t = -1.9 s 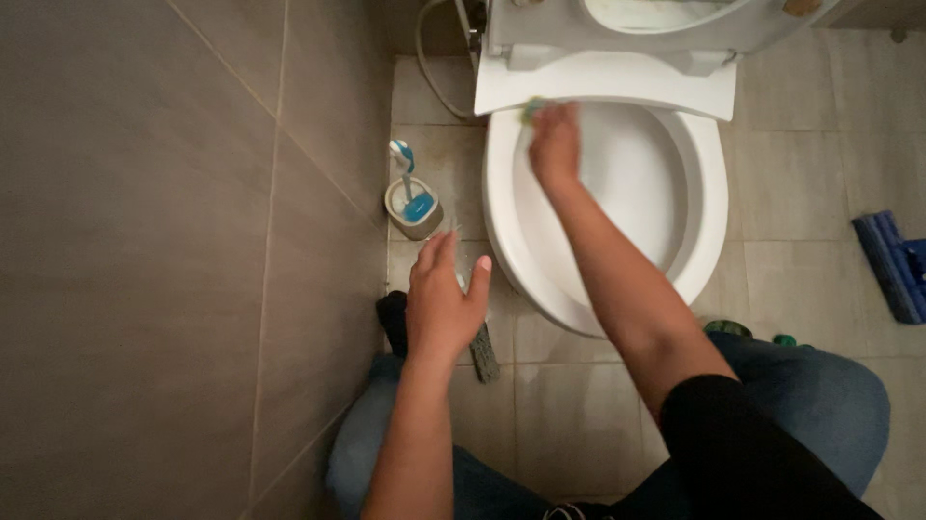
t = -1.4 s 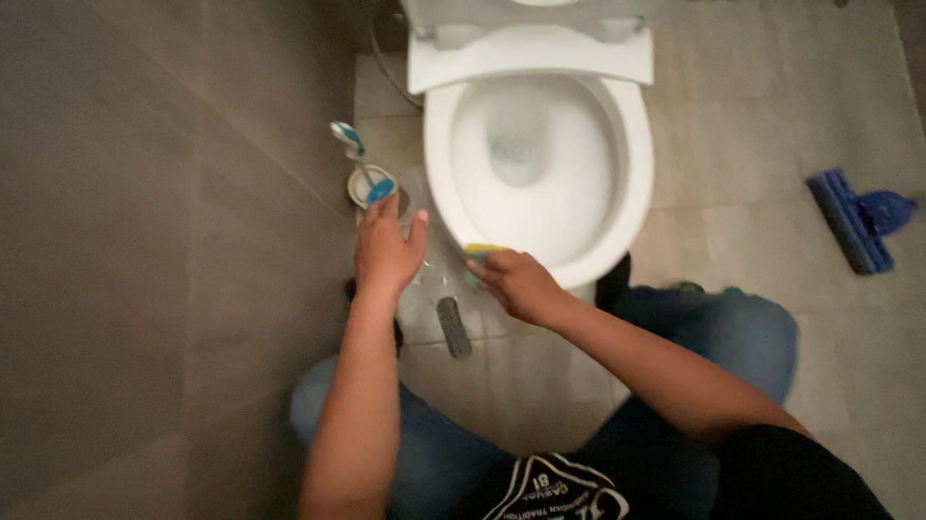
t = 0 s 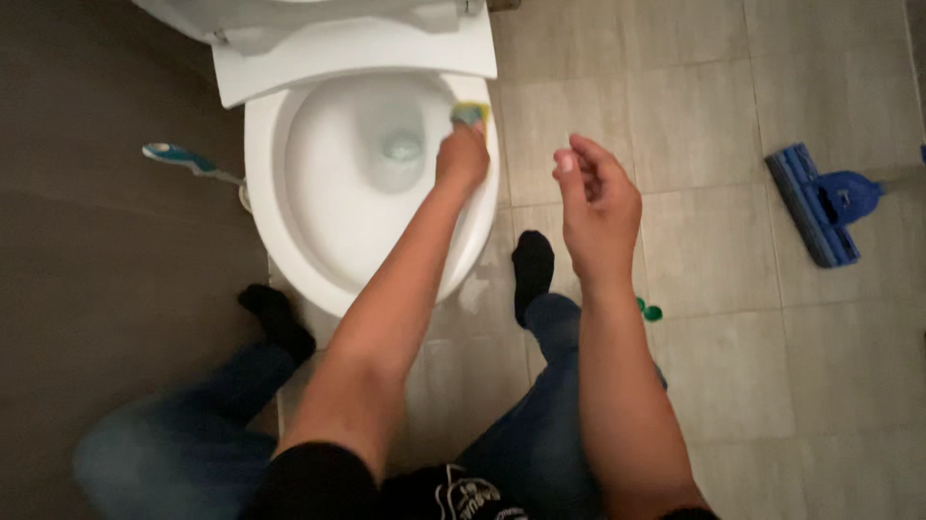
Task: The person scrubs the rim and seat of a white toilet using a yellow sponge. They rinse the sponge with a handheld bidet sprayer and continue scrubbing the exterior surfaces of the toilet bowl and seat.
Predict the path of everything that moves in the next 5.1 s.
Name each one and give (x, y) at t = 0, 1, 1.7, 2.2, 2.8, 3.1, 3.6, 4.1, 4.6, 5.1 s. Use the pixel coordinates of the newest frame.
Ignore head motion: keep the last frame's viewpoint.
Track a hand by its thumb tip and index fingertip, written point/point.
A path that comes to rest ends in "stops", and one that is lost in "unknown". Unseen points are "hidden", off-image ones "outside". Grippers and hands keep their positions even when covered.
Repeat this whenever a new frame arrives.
yellow sponge: (469, 114) (500, 188) (499, 197) (367, 342) (395, 167) (380, 91) (358, 263) (332, 99) (442, 300) (318, 124)
left hand: (479, 121)/(466, 131) (513, 197)/(474, 178) (492, 251)/(485, 235) (353, 354)/(373, 333) (273, 226)/(246, 199) (232, 215)/(212, 195) (216, 210)/(206, 191) (182, 214)/(175, 197) (168, 222)/(170, 204) (168, 216)/(166, 196)
right hand: (563, 156)/(571, 138) (555, 156)/(568, 140) (630, 140)/(618, 130) (560, 164)/(565, 148) (402, 175)/(400, 163) (370, 90)/(366, 89) (376, 278)/(355, 243) (360, 117)/(348, 99) (452, 302)/(437, 295) (339, 164)/(346, 152)

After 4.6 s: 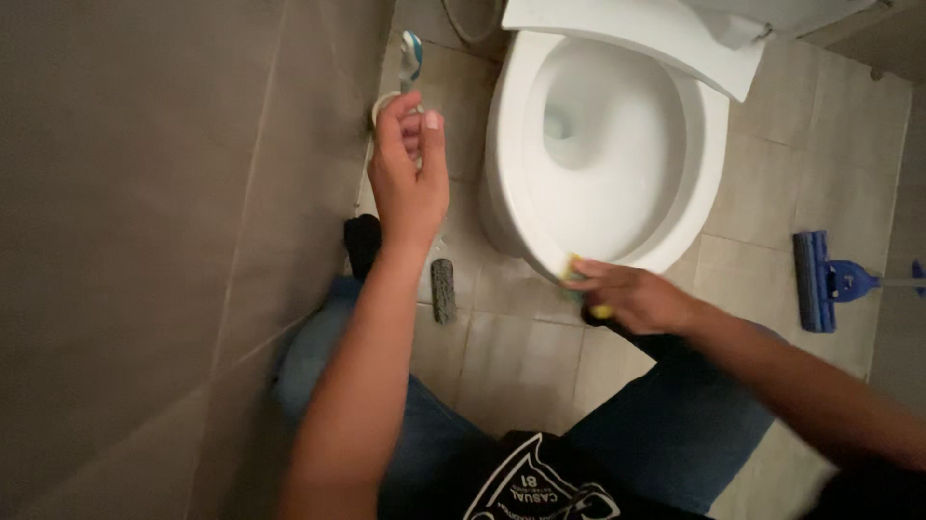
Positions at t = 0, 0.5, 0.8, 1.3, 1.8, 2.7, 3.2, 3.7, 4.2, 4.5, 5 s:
yellow sponge: (583, 285) (482, 69) (475, 206) (630, 253) (582, 138) (575, 173) (572, 190) (592, 229) (606, 224) (540, 287) (488, 245)
left hand: (432, 118)/(418, 97) (430, 111)/(414, 86) (413, 107)/(397, 87) (515, 171)/(505, 141) (597, 142)/(598, 130) (631, 48)/(613, 98) (597, 192)/(581, 197) (606, 206)/(587, 212) (559, 237)/(554, 194) (556, 240)/(561, 186) (501, 136)/(488, 107)
right hand: (599, 289)/(575, 278) (483, 116)/(492, 108) (496, 242)/(505, 236) (641, 261)/(625, 253) (621, 212)/(646, 181) (662, 207)/(661, 190) (590, 230)/(604, 184) (589, 247)/(579, 222) (606, 251)/(621, 211) (561, 312)/(554, 273) (497, 269)/(507, 224)

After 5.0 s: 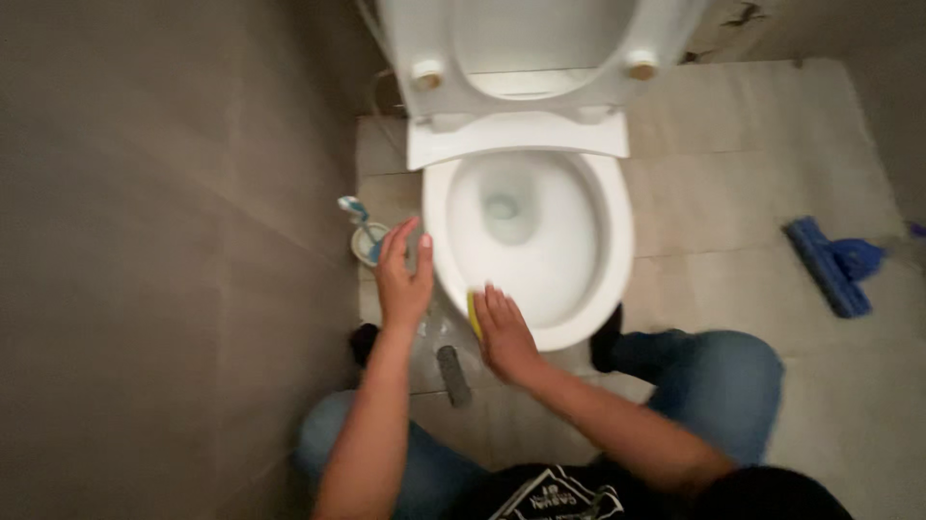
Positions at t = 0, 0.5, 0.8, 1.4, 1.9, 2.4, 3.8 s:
yellow sponge: (475, 312) (509, 317) (531, 319) (594, 256) (588, 259) (493, 307) hidden
left hand: (426, 240)/(417, 222) (408, 233)/(405, 222) (442, 249)/(418, 228) (459, 278)/(422, 244) (459, 257)/(425, 236) (403, 241)/(384, 225) (379, 248)/(386, 236)
right hand: (489, 330)/(485, 291) (430, 264)/(432, 228) (537, 340)/(531, 308) (591, 266)/(605, 237) (584, 272)/(598, 242) (501, 329)/(497, 295) (452, 240)/(453, 225)

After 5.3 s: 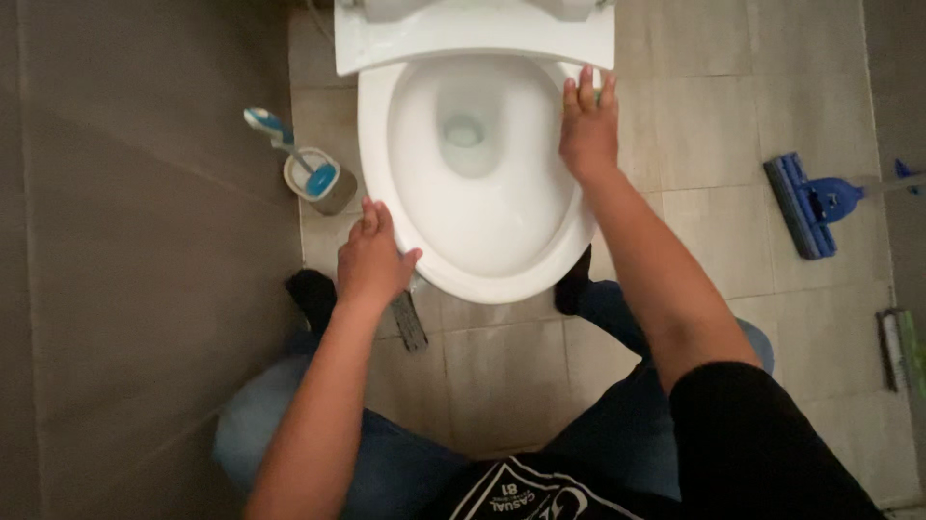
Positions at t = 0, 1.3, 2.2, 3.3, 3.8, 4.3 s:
yellow sponge: (586, 84) (502, 256) (517, 230) hidden (387, 154) (507, 269)
left hand: (416, 255)/(376, 204) (518, 272)/(485, 260) (519, 247)/(504, 252) (390, 256)/(392, 255) (367, 162)/(371, 159) (485, 256)/(478, 253)
right hand: (572, 124)/(572, 87) (555, 252)/(567, 213) (608, 184)/(608, 177) (602, 184)/(602, 178) (642, 174)/(634, 167) (513, 274)/(516, 228)

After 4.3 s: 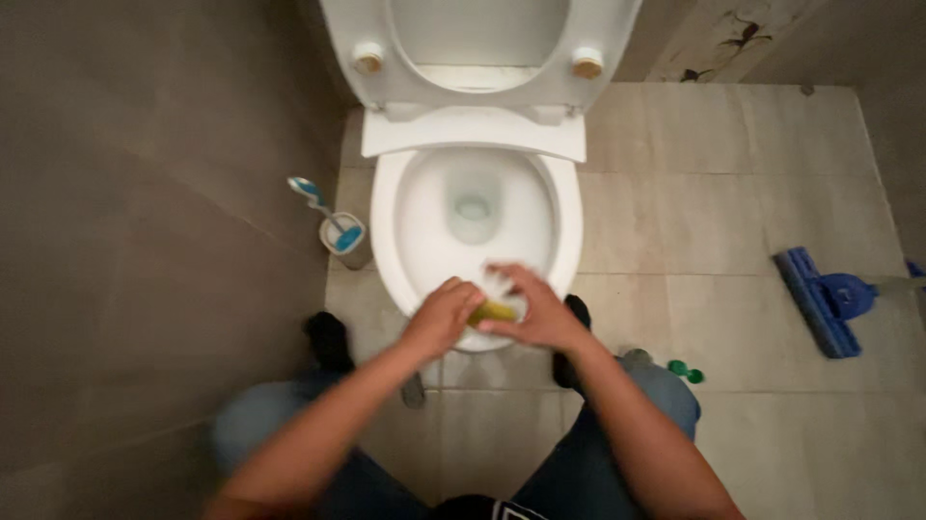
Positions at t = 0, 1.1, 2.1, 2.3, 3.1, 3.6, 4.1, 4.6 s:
yellow sponge: (492, 311) (566, 126) (533, 127) (563, 125) (581, 125) (548, 281) (533, 163) (492, 318)
left hand: (474, 300)/(472, 300) (365, 238)/(363, 218) (370, 236)/(366, 219) (373, 236)/(369, 218) (371, 233)/(369, 219) (366, 235)/(362, 217) (355, 229)/(356, 211) (365, 233)/(366, 215)
right hand: (493, 313)/(495, 273) (546, 146)/(548, 137) (562, 157)/(531, 134) (571, 165)/(566, 127) (589, 150)/(589, 121) (552, 324)/(547, 284) (556, 185)/(546, 168) (516, 334)/(498, 317)

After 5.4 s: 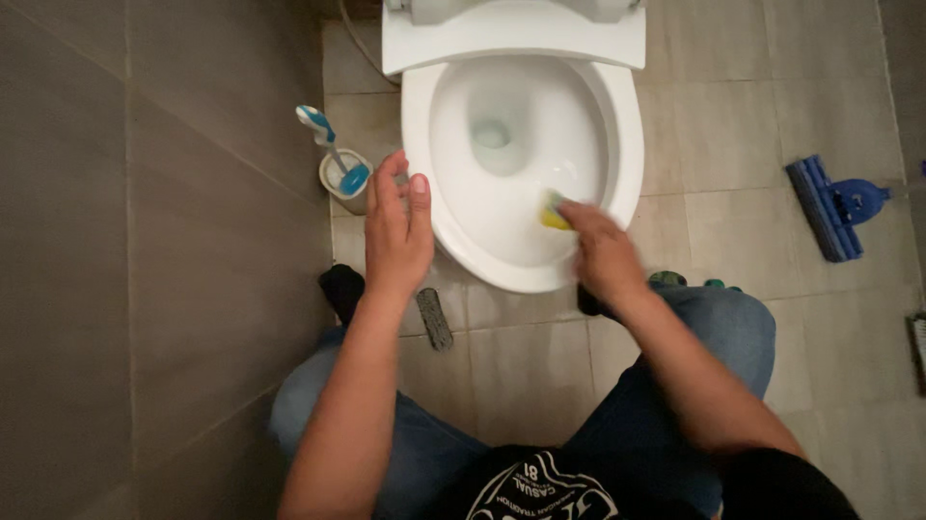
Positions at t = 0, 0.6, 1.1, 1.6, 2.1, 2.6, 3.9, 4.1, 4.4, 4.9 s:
yellow sponge: (557, 212) (506, 273) (548, 244) (582, 234) (672, 142) (669, 143) (573, 158) (585, 148) (596, 142) (602, 139)
handheld bidet sprayer: hidden hidden hidden hidden (511, 145) (540, 113) (450, 217) (442, 198) (407, 112) (412, 128)
left hand: (419, 181)/(403, 154) (382, 108)/(372, 105) unknown
right hand: (576, 252)/(554, 220) (534, 284)/(506, 270) (565, 232)/(555, 221) (601, 202)/(585, 195) (682, 146)/(668, 110) (681, 149)/(672, 112) (572, 152)/(573, 120) (583, 143)/(579, 116) (596, 138)/(592, 111) (602, 133)/(596, 109)

